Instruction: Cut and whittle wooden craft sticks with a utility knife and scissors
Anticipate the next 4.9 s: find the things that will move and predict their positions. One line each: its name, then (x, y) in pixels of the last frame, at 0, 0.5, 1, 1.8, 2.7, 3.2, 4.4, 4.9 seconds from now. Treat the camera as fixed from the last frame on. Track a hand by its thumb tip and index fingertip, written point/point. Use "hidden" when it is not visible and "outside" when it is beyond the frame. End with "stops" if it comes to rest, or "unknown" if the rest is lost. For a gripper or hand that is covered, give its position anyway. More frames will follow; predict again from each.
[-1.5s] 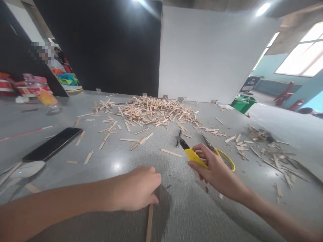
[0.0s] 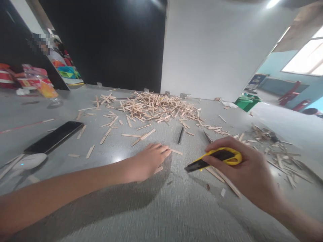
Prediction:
yellow utility knife: (216, 158) (209, 159) (214, 161) (216, 164) (186, 172) (171, 164) (158, 135) (157, 137)
knife blade with black slider: hidden hidden hidden (182, 157) (191, 148) (184, 145) (176, 167) (175, 164)
long wooden craft stick: (153, 173) hidden hidden (157, 166) stops
short marked wooden craft stick: (173, 150) (176, 155) (173, 154) (178, 168) stops
left hand: (162, 165)/(171, 153) (183, 177)/(186, 160) (180, 161)/(179, 158) (150, 154)/(151, 158) (187, 170)/(187, 164) (179, 156)/(176, 168) (163, 128)/(161, 133) (161, 130)/(160, 134)
right hand: (203, 153)/(209, 151) (201, 158)/(211, 161) (197, 161)/(187, 160) (191, 158)/(192, 157) (194, 168)/(182, 153) (189, 162)/(186, 158) (175, 176)/(169, 183) (177, 167)/(178, 183)

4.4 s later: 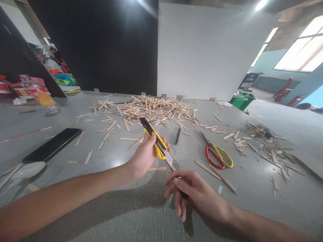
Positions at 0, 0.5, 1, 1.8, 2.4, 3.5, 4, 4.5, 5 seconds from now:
yellow utility knife: (154, 138) (154, 140) (157, 147) (155, 147) stops
knife blade with black slider: (173, 168) (172, 165) (179, 155) (173, 159) (171, 159) (172, 163) stops
left hand: (158, 132)/(157, 136) (157, 134)/(156, 137) (173, 150)/(166, 150) (175, 152)/(165, 149) (175, 152)/(164, 155) (177, 157)/(170, 152) (175, 157)/(170, 151) (175, 157)/(170, 152) (174, 156)/(167, 160)
right hand: (171, 177)/(167, 185) (174, 168)/(176, 184) (181, 160)/(181, 171) (177, 179)/(172, 165) (175, 179)/(166, 173) (172, 182)/(162, 176) (174, 181)/(169, 177) (175, 181)/(177, 176) (177, 178)/(178, 174)

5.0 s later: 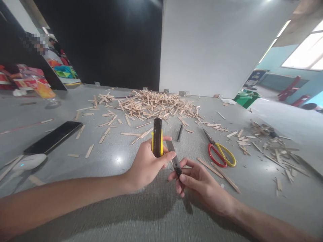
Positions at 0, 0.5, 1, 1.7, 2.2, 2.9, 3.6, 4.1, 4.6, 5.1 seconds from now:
yellow utility knife: (157, 141) (158, 142) (158, 147) (158, 141) (157, 140) (150, 134) stops
knife blade with black slider: (174, 159) (175, 159) (176, 162) (176, 159) (176, 155) (178, 151) (174, 157) stops
left hand: (176, 152)/(169, 156) (178, 152)/(168, 161) (177, 155)/(169, 162) (178, 152)/(171, 145) (179, 149)/(169, 141) (161, 128)/(159, 132) (153, 132)/(155, 131) (154, 132)/(159, 131) (155, 131)/(156, 130) (157, 132)/(155, 131)
right hand: (179, 175)/(180, 171) (180, 176)/(182, 172) (180, 178)/(182, 174) (180, 176)/(182, 173) (189, 161)/(185, 163) (190, 156)/(182, 154) (189, 161)/(178, 158) (190, 160)/(179, 155) (188, 165)/(178, 157) (188, 164)/(177, 159)

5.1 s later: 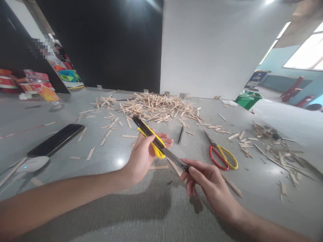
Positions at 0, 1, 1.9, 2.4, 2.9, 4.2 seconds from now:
knife blade with black slider: (176, 159) (178, 164) (179, 170) (180, 164) stops
left hand: (157, 135)/(156, 134) (160, 137)/(158, 136) (166, 141)/(160, 138) (173, 150)/(157, 135) (173, 149)/(157, 133) (164, 139)/(159, 137)
right hand: (189, 167)/(178, 162) (188, 166)/(179, 171) (182, 167)/(189, 184) (188, 163)/(180, 164) (189, 162)/(186, 176) (185, 164)/(190, 179)

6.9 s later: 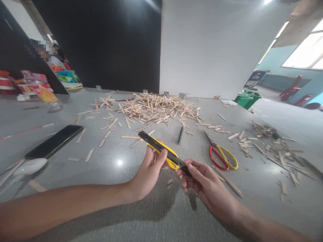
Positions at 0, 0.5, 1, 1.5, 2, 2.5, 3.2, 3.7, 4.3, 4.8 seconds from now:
yellow utility knife: (160, 151) (158, 151) (159, 152) (163, 156) (164, 158) (162, 156) (169, 166) (178, 165) (185, 174) (220, 139)
knife blade with black slider: (181, 165) (175, 166) (176, 167) (172, 165) (172, 168) (175, 170) (175, 174) (179, 163) (180, 154) (184, 156)
left hand: (169, 148)/(165, 148) (174, 158)/(163, 148) (175, 160)/(164, 150) (178, 166)/(168, 154) (179, 168)/(170, 157) (172, 155)/(167, 155) (174, 161)/(175, 168) (179, 165)/(184, 161) (180, 160)/(181, 165) (166, 151)/(170, 151)
right hand: (188, 163)/(183, 170) (181, 174)/(179, 173) (182, 172)/(179, 173) (180, 170)/(183, 179) (180, 173)/(184, 178) (179, 180)/(180, 173) (175, 190)/(184, 180) (174, 190)/(174, 175) (179, 172)/(180, 184) (213, 140)/(219, 136)

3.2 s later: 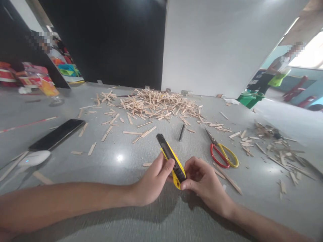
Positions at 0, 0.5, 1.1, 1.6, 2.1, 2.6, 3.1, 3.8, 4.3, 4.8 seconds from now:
yellow utility knife: (171, 161) (180, 161) (187, 170) (223, 136) (214, 146) (225, 148) (223, 156) (232, 168) (227, 167) (226, 169)
knife blade with black slider: (177, 170) (181, 159) (182, 150) (186, 152) (190, 154) (194, 156) (187, 164) (192, 152) (188, 154) (187, 156)
short marked wooden craft stick: hidden hidden hidden (176, 164) (175, 171) (175, 174) (178, 179) (180, 149) (185, 150) (186, 149)
left hand: (176, 156)/(177, 163) (181, 161)/(185, 157) (182, 156)/(182, 161) (168, 147)/(172, 147) (167, 164)/(168, 169) (171, 162)/(165, 168) (176, 175)/(168, 185) (175, 153)/(171, 158) (179, 155)/(174, 163) (179, 156)/(176, 163)
right hand: (176, 185)/(185, 176) (176, 185)/(176, 171) (181, 168)/(181, 179) (216, 137)/(222, 133) (201, 149)/(205, 148) (198, 147)/(197, 152) (192, 155)/(196, 165) (201, 150)/(199, 153) (197, 153)/(194, 155) (195, 155)/(192, 157)

